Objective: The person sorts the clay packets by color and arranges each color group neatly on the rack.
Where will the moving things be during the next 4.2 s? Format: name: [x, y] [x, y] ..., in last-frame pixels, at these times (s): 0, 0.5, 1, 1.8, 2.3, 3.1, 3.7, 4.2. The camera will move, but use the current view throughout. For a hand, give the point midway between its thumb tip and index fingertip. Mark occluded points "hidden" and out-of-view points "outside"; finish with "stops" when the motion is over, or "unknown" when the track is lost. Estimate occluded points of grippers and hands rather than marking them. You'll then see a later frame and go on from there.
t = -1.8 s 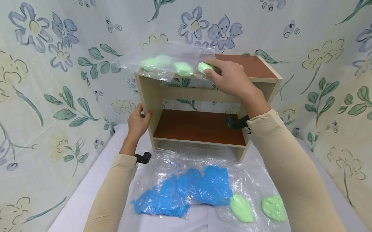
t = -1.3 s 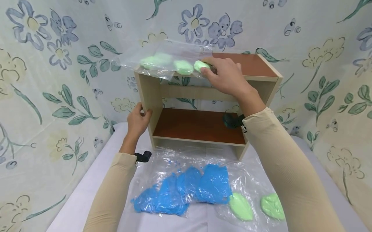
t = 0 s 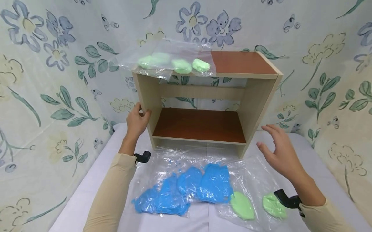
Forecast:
lumpy green clay packet: [274, 205] [274, 205] [274, 205] [276, 200] [289, 194] [282, 180] [249, 168] [239, 148]
right hand: [263, 135] [274, 163] [281, 191] [281, 192] [291, 183] [278, 171] [247, 165] [238, 143]

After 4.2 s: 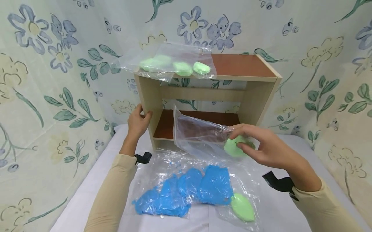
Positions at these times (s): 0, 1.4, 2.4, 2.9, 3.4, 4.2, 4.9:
lumpy green clay packet: [238, 146] [232, 83] [234, 66] [236, 68] [237, 68] [224, 67] [220, 67]
right hand: [238, 144] [237, 66] [252, 58] [241, 64] [244, 65] [232, 67] [227, 66]

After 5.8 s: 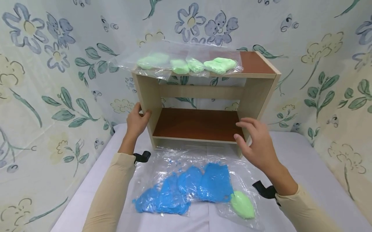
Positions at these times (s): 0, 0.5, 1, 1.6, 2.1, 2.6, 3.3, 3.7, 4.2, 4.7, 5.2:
smooth oval green clay packet: [242, 204] [242, 204] [242, 204] [243, 203] [245, 198] [245, 198] [252, 195] [266, 188] [270, 183] [247, 175] [207, 149]
right hand: [240, 131] [250, 176] [253, 192] [258, 193] [253, 181] [249, 193] [254, 188] [269, 182] [272, 179] [248, 171] [210, 144]

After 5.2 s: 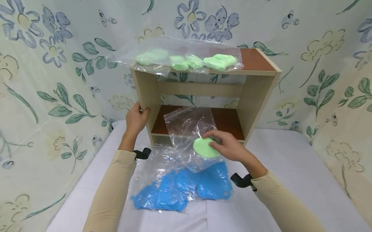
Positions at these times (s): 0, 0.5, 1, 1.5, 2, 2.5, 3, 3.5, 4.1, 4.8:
smooth oval green clay packet: [206, 148] [187, 130] [177, 127] [174, 126] stops
right hand: [209, 142] [193, 124] [185, 118] [167, 133] [172, 119] [163, 124] [170, 122] [187, 140] [226, 168] [219, 168]

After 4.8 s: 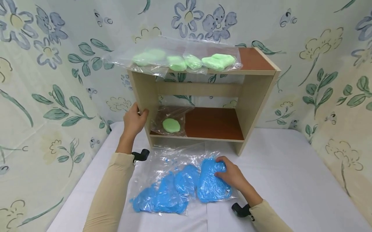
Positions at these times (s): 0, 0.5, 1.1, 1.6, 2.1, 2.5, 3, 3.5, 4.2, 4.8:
smooth oval green clay packet: [171, 126] [171, 126] [171, 126] [171, 125] [175, 127] [184, 132] [196, 138] [220, 152] [251, 123] [268, 62]
rectangular blue clay packet: [214, 180] [219, 181] [219, 187] stops
right hand: [219, 168] [221, 166] [211, 152] [185, 125] [187, 118] [189, 128] [199, 136] [224, 151] [262, 120] [280, 58]

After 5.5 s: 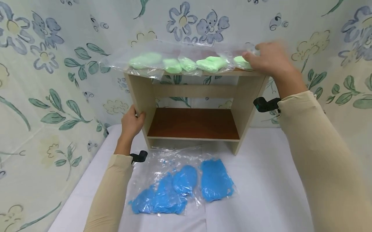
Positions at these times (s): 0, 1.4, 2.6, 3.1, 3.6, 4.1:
rectangular blue clay packet: [216, 180] hidden [209, 147] [194, 139] [187, 134] [189, 132]

